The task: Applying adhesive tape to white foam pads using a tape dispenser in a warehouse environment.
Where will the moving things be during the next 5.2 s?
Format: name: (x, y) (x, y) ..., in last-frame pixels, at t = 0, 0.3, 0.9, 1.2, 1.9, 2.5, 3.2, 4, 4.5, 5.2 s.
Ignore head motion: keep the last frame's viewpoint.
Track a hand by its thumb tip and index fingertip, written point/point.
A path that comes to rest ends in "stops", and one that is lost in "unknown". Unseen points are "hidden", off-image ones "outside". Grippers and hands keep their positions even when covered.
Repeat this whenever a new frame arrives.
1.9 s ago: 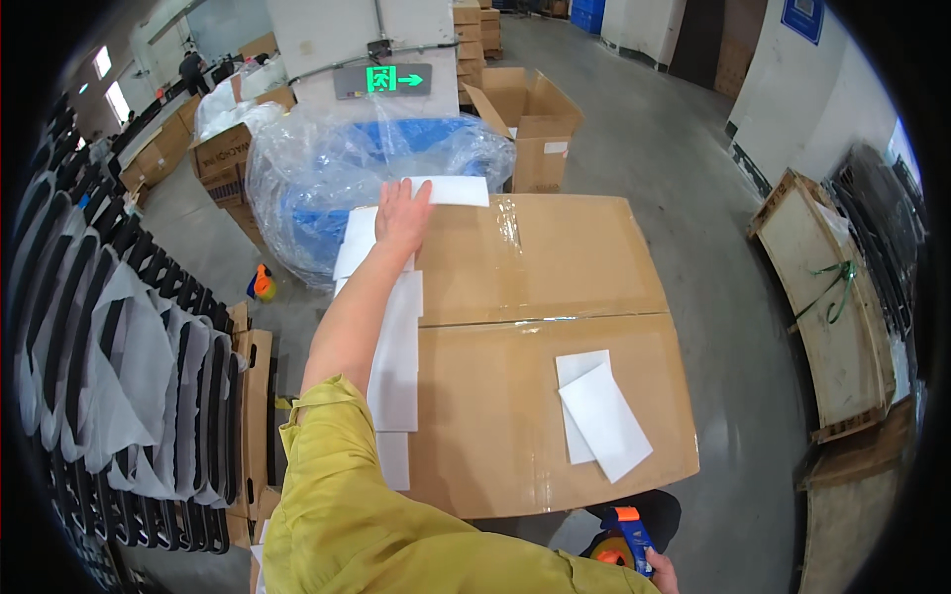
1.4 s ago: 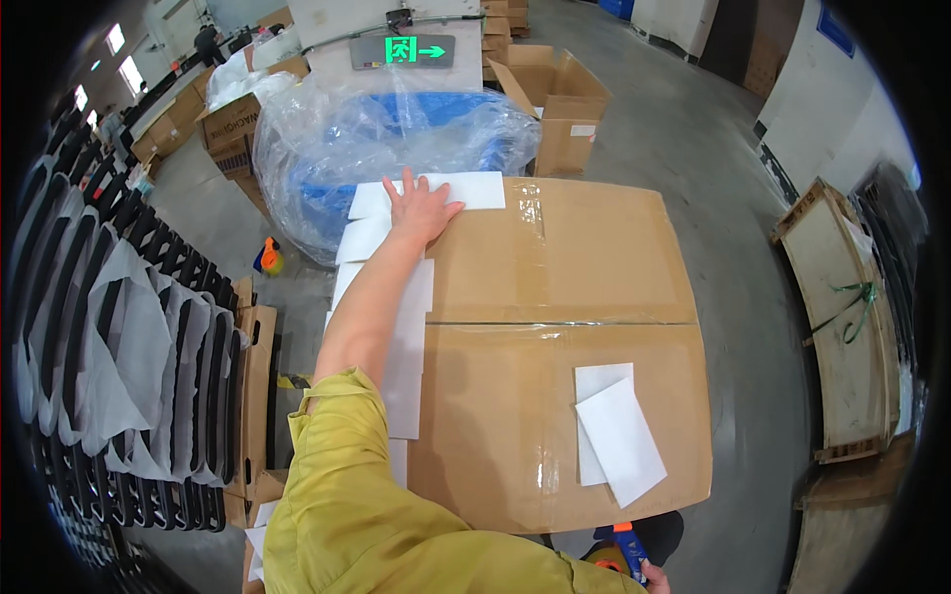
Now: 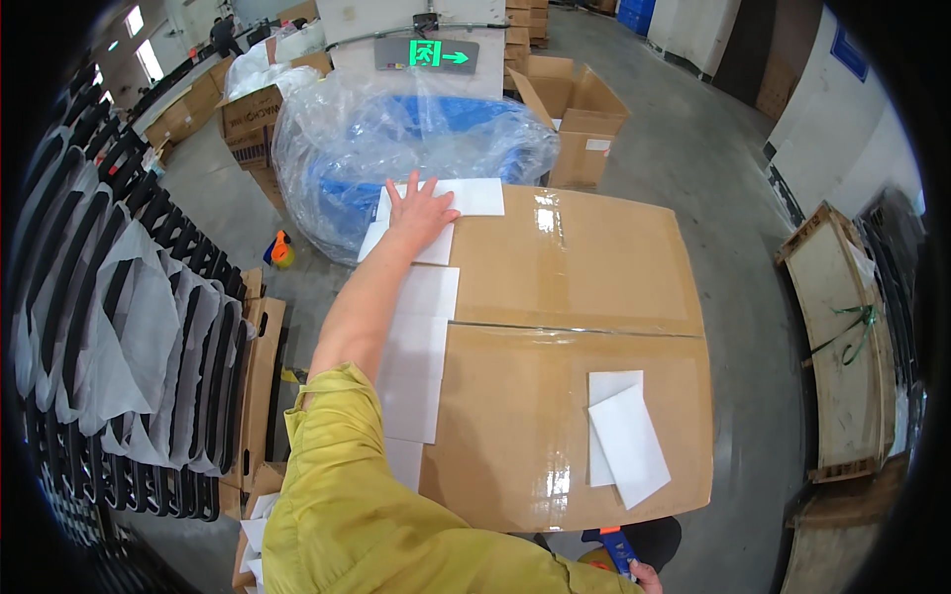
blue and orange tape dispenser: (614, 554) (616, 551) (608, 577) outside outside (600, 578) outside (594, 561) (593, 560) (613, 589)
white foam pad: (630, 445) (630, 445) (639, 425) (551, 457) (566, 485) (556, 506) (544, 483) (475, 228) (472, 239) (473, 268)
left hand: (453, 212)/(451, 196) (549, 242)/(554, 223) (631, 467)/(669, 463) (548, 509)/(583, 485) (566, 485)/(560, 484) (520, 488)/(512, 464) (564, 505)/(568, 493) (450, 241)/(445, 208) (471, 250)/(447, 223) (558, 523)/(561, 489)
right hand: (639, 549)/(626, 549) (634, 556)/(621, 556) outside/(609, 585) outside outside outside/(600, 577) outside (607, 571)/(594, 571) (606, 569)/(594, 572) outside

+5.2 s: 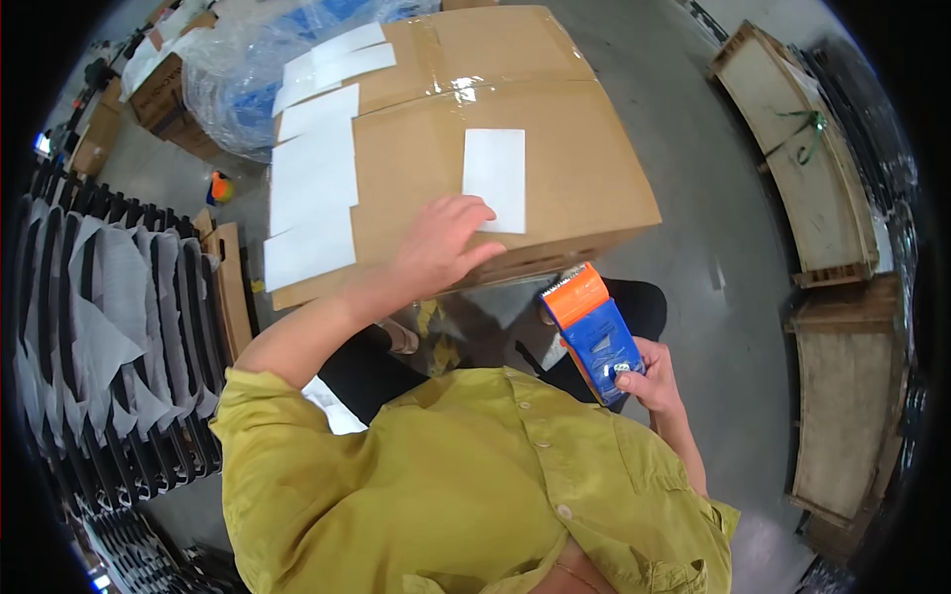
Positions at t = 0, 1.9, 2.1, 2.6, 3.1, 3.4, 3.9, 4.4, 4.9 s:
blue and orange tape dispenser: (596, 336) (625, 285) (583, 227) (542, 305) (496, 319) (489, 312) (511, 339) (534, 360) (529, 358)
white foam pad: (495, 178) (495, 178) (495, 178) (495, 178) (495, 178) (463, 212) (440, 247) (431, 225) (422, 222)
left hand: (505, 261)/(495, 225) (492, 184)/(486, 191) (465, 161)/(458, 164) (468, 179)/(461, 177) (471, 187)/(462, 183) (456, 168)/(445, 140) (446, 253)/(475, 273) (432, 216)/(453, 214) (452, 228)/(456, 216)
right hand: (617, 379)/(603, 358) (662, 329)/(640, 300) (604, 231)/(589, 228) (563, 330)/(550, 324) (503, 339)/(492, 334) (493, 317)/(482, 319) (524, 360)/(520, 357) (552, 405)/(548, 384) (548, 400)/(543, 379)

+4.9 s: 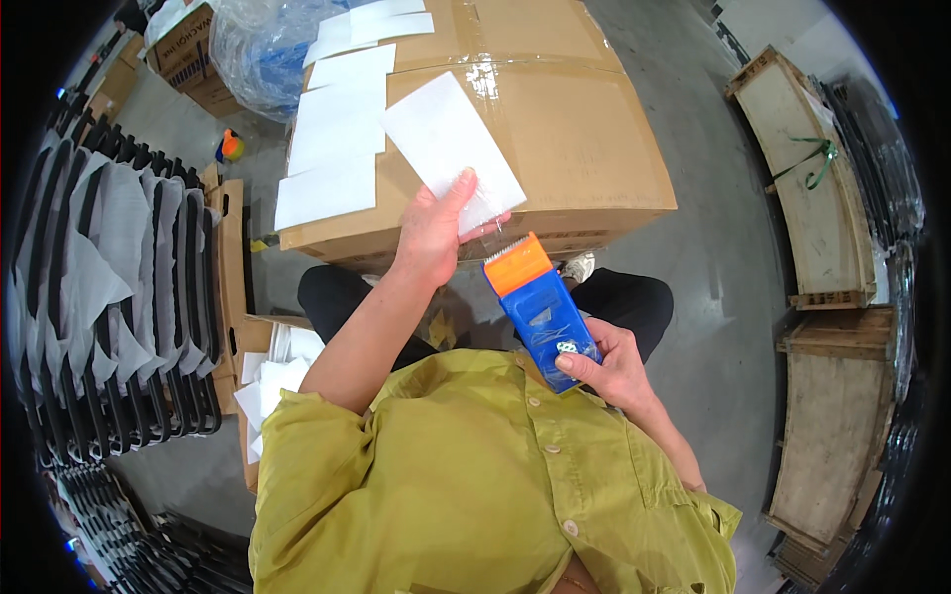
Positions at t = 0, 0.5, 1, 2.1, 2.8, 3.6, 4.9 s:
blue and orange tape dispenser: (542, 313) (560, 315) (589, 314) (432, 3) outside (535, 38) (535, 38)
white foam pad: (455, 151) (576, 153) (401, 17) (379, 43) (381, 32) (374, 31) (366, 30)
left hand: (475, 175)/(478, 168) (554, 220)/(548, 219) (395, 77)/(398, 39) (396, 76)/(383, 63) (408, 70)/(390, 54) (405, 75)/(388, 60) (373, 101)/(374, 92)
right hand: (559, 358)/(552, 340) (584, 325)/(565, 323) (603, 312)/(590, 319) (454, 7)/(447, 21) outside/(466, 10) (416, 79)/(414, 54) (434, 56)/(434, 57)

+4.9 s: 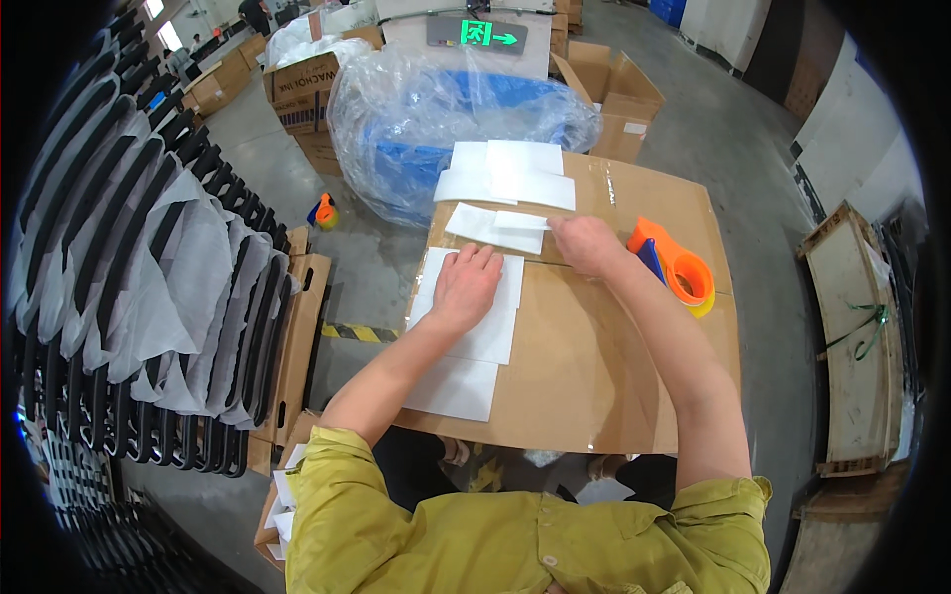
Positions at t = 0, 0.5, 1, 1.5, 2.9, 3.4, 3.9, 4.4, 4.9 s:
white foam pad: (520, 227) (510, 224) (506, 227) (501, 174) (633, 317) (631, 381) (652, 422) (647, 412) (606, 408)
left hand: (496, 274)/(498, 263) (516, 280)/(517, 258) (529, 278)/(524, 253) (527, 275)/(515, 256) (521, 296)/(510, 313) (496, 317)/(485, 343) (454, 293)/(458, 333) (487, 372)/(486, 395) (471, 346)/(541, 379)
right hand: (563, 236)/(562, 234) (550, 232)/(554, 231) (543, 231)/(547, 228) (542, 185)/(544, 184) (697, 352)/(692, 340) (662, 408)/(662, 390) (674, 440)/(661, 421) (665, 432)/(652, 411) (668, 428)/(665, 419)

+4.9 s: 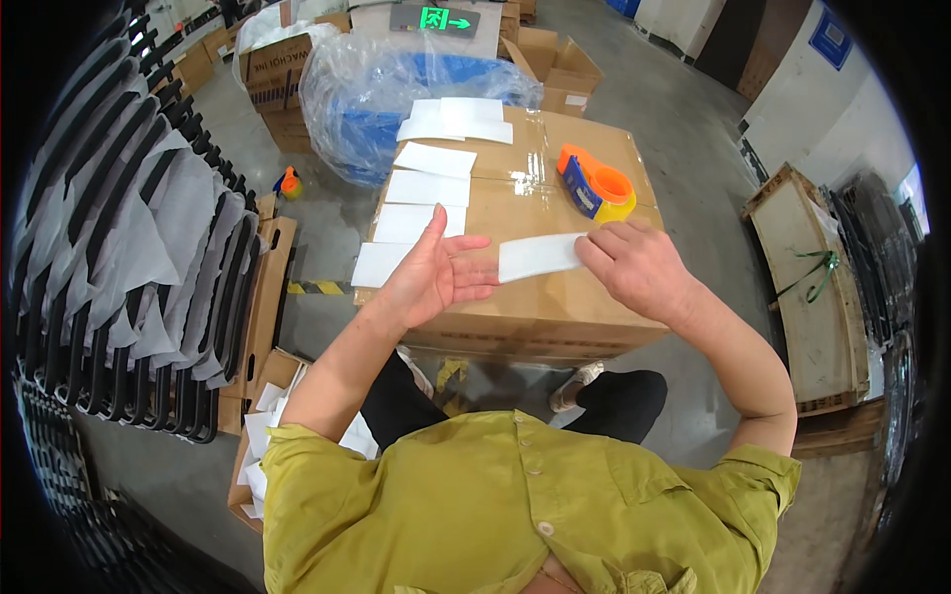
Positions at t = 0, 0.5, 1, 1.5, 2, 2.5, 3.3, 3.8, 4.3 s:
white foam pad: (547, 255) (547, 228) (498, 165) (482, 168) (480, 164) (477, 166) (484, 154) stops
left hand: (434, 210)/(492, 245) (457, 236)/(458, 224) (428, 157)/(421, 148) (419, 163)/(415, 150) (423, 148)/(416, 143) (398, 146)/(393, 146) (454, 188)/(450, 183) (320, 382)/(317, 379) (401, 471)/(385, 462)
right hand: (603, 265)/(596, 252) (602, 240)/(591, 225) (534, 179)/(527, 168) (503, 180)/(503, 172) (492, 183)/(500, 172) (493, 186)/(499, 176) (497, 183)/(501, 170) (593, 197)/(609, 189) (605, 236)/(616, 222)

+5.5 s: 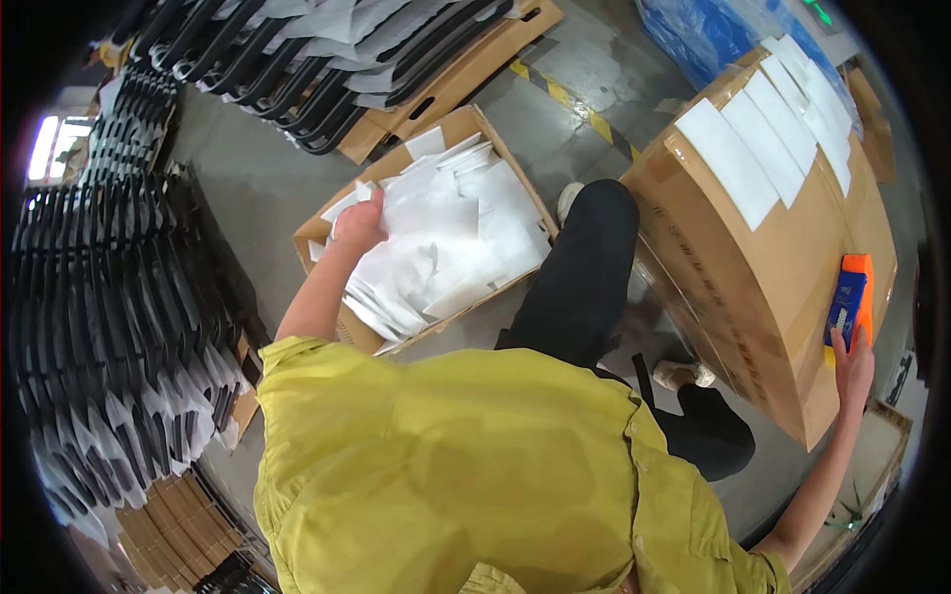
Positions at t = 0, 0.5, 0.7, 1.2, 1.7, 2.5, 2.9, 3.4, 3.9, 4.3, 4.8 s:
stack of white foam pads: (357, 223) (349, 241) (393, 166) (817, 276) (826, 306) (822, 321) (834, 317) (830, 316) (827, 330) (823, 327) (814, 305)
left hand: (380, 239)/(378, 203) (337, 261)/(339, 226) (371, 220)/(370, 176) (789, 319)/(815, 267) (809, 316)/(837, 250) (813, 316)/(829, 282) (803, 316)/(826, 266) (796, 309)/(831, 258) (802, 318)/(846, 322) (817, 324)/(846, 287) (839, 253)/(829, 223)
right hand: (842, 332)/(855, 329) (836, 343)/(852, 323) (743, 362)/(770, 314) (829, 369)/(850, 320) (832, 370)/(870, 357) (875, 306)/(886, 284) (864, 368)/(869, 359) (847, 370)/(873, 373) (865, 349)/(862, 340) (850, 363)/(850, 356) (840, 342)/(838, 342)

